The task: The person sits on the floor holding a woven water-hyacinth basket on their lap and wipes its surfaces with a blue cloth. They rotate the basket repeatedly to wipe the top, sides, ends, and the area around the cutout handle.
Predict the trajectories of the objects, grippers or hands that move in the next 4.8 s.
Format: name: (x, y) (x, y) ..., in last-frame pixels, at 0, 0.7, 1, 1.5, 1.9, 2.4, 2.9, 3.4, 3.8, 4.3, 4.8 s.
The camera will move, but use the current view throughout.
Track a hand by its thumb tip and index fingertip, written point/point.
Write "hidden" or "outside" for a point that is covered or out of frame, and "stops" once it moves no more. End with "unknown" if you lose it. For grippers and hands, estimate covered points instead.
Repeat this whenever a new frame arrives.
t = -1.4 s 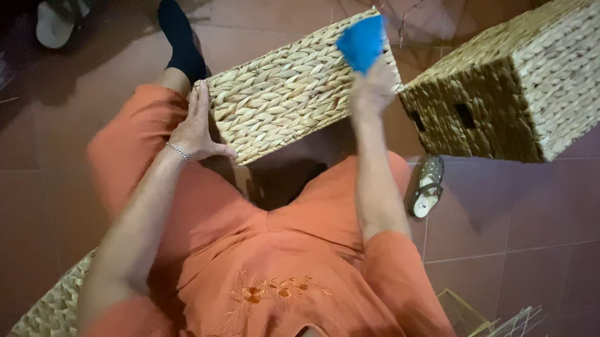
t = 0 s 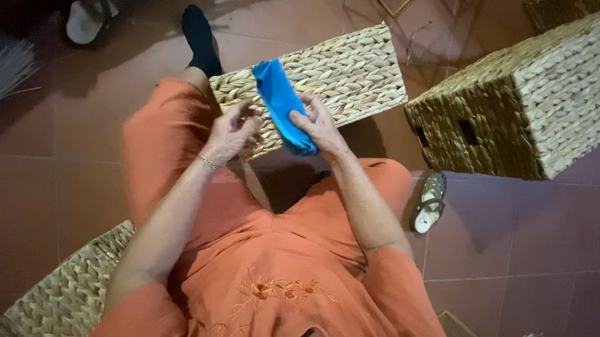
blue cloth: (283, 107) (260, 96) (335, 63) (248, 114) (393, 52) (332, 59) (238, 128) (390, 59) (267, 97) (301, 76) (396, 65)
left hand: (258, 121)/(254, 104) (262, 110)/(258, 109) (252, 110)/(240, 93) (256, 154)/(219, 87) (256, 160)/(213, 92) (258, 160)/(210, 91) (251, 158)/(210, 93) stops
right hand: (293, 113)/(293, 98) (269, 137)/(277, 95) (342, 94)/(350, 75) (280, 131)/(274, 110) (373, 81)/(387, 73) (340, 95)/(349, 80) (266, 148)/(266, 127) (370, 85)/(382, 79) (290, 121)/(291, 102) (313, 110)/(319, 98) (375, 91)/(394, 84)

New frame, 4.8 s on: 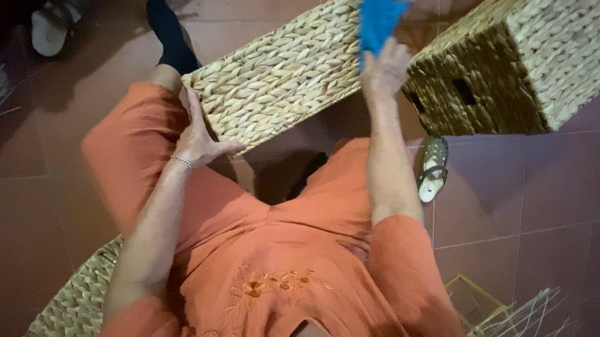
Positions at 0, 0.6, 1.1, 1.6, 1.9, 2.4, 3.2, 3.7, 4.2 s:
woven water-hyacinth basket: (284, 73) (289, 72) (288, 73) (284, 72) (280, 76) (313, 59) (294, 96) (293, 97) (294, 78)
blue cloth: (379, 24) (254, 78) (238, 97) (393, 23) (397, 37) outside (234, 160) outside (313, 1)
left hand: (240, 149)/(183, 88) (239, 155)/(187, 87) (237, 157)/(186, 88) (237, 154)/(182, 91) (225, 123)/(197, 101) (243, 131)/(233, 116) (194, 107)/(211, 93) (208, 93)/(218, 83) (194, 72)/(220, 71)
right hand: (360, 57)/(379, 45) (284, 104)/(284, 94) (266, 124)/(270, 108) (375, 45)/(398, 34) (387, 38)/(393, 41) (385, 45)/(413, 23) (265, 197)/(265, 168) (321, 47)/(338, 21) (322, 51)/(331, 27)

